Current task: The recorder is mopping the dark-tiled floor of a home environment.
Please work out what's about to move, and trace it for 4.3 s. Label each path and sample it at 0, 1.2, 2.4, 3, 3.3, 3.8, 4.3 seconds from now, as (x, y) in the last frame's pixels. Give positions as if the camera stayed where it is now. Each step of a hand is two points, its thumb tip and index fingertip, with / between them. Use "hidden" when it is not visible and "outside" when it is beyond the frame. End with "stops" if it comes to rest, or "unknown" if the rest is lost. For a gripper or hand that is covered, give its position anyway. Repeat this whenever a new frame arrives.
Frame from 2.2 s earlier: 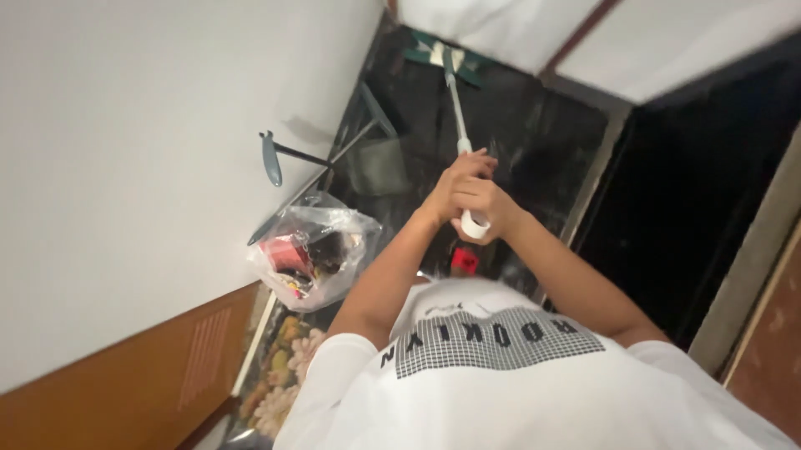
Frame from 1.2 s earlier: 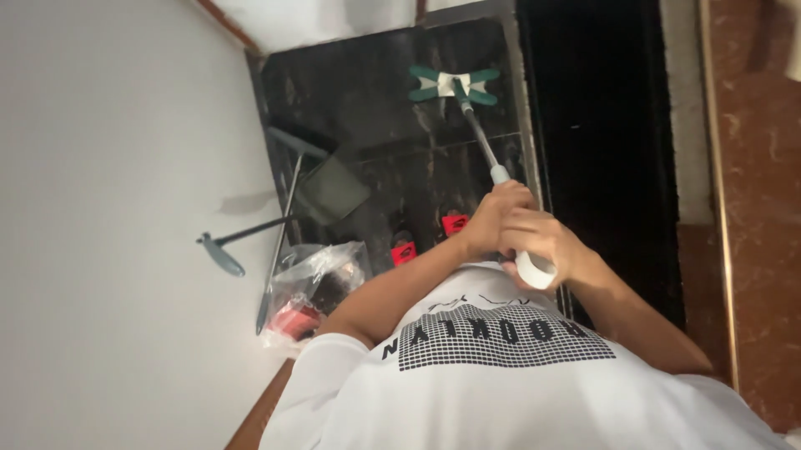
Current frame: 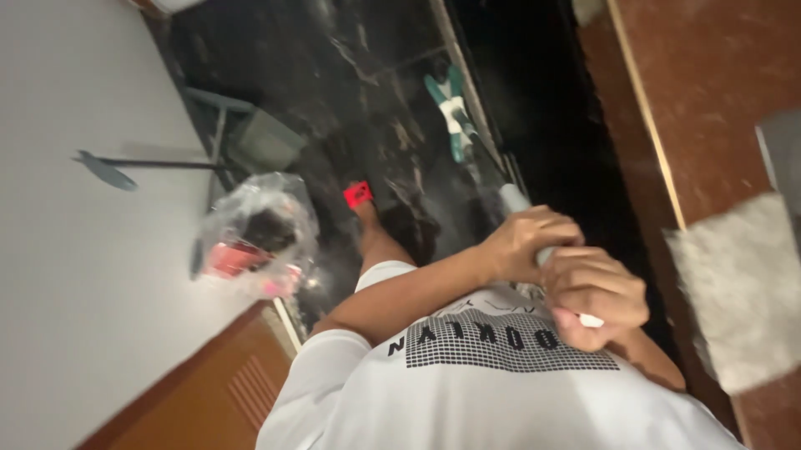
mop with green head and white grip: (507, 188) (479, 69) (549, 376) outside outside outside outside
left hand: (570, 266)/(574, 241) (514, 145)/(516, 110) (593, 421)/(590, 412) outside outside outside outside
right hand: (551, 307)/(556, 305) (516, 135)/(517, 123) outside outside outside outside outside

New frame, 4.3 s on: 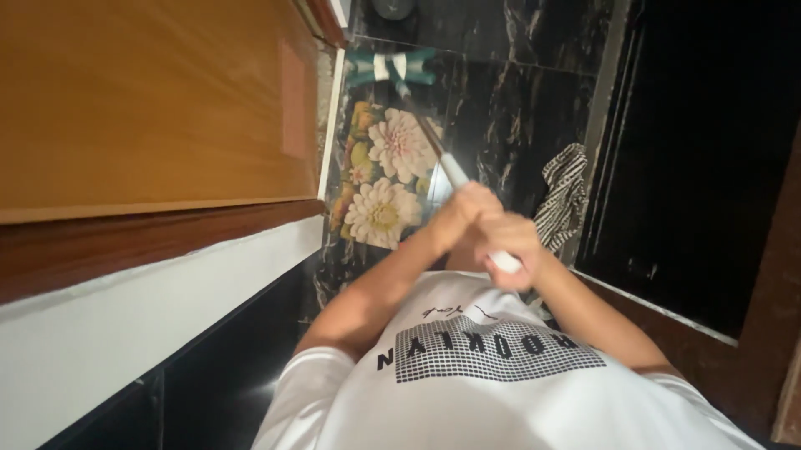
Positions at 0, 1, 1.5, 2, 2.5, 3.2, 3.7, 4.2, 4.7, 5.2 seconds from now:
mop with green head and white grip: (442, 153) (528, 98) (665, 80) (602, 55) (656, 306) outside outside outside outside outside
left hand: (494, 225)/(488, 221) (551, 187)/(549, 177) (671, 192)/(689, 166) (598, 146)/(590, 128) (562, 319)/(580, 319) outside outside outside outside outside
right hand: (488, 262)/(482, 260) (551, 198)/(544, 200) (731, 162)/(720, 163) (681, 122)/(673, 124) (722, 337)/(736, 335) outside outside outside outside outside

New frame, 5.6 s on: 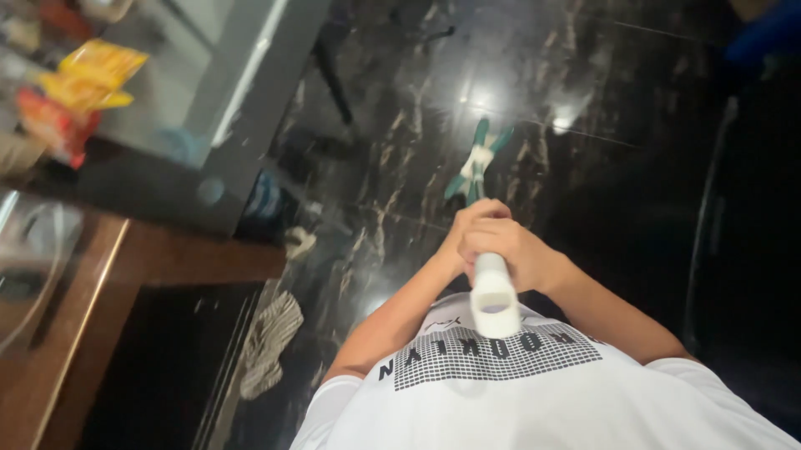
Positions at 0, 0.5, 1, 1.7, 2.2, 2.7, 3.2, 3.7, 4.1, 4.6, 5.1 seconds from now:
mop with green head and white grip: (482, 231) (652, 168) (722, 40) outside outside outside outside outside outside outside outside
left hand: (507, 236)/(509, 223) (643, 214)/(640, 207) (719, 62)/(720, 55) outside outside outside outside outside outside outside outside
right hand: (468, 278)/(475, 269) (639, 211)/(662, 207) (720, 30)/(742, 17) outside outside outside outside outside outside outside outside

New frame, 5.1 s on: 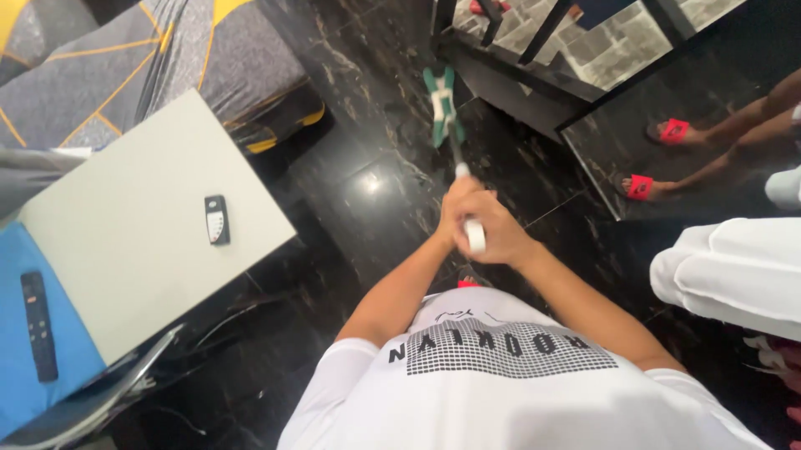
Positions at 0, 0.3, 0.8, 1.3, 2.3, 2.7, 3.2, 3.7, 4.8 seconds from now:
mop with green head and white grip: (461, 167) (471, 164) (467, 179) (461, 181) (566, 281) (593, 287) (622, 336) (610, 400) outside
left hand: (494, 204)/(485, 197) (506, 215)/(494, 208) (514, 223)/(508, 215) (486, 244)/(483, 231) (537, 352)/(545, 340) (562, 334)/(566, 324) (581, 377)/(594, 369) (547, 437)/(569, 433) outside
right hand: (455, 245)/(452, 230) (458, 242)/(466, 241) (485, 237)/(508, 253) (448, 263)/(469, 270) (489, 364)/(487, 364) (518, 332)/(525, 338) (542, 366)/(551, 382) (510, 437)/outside outside

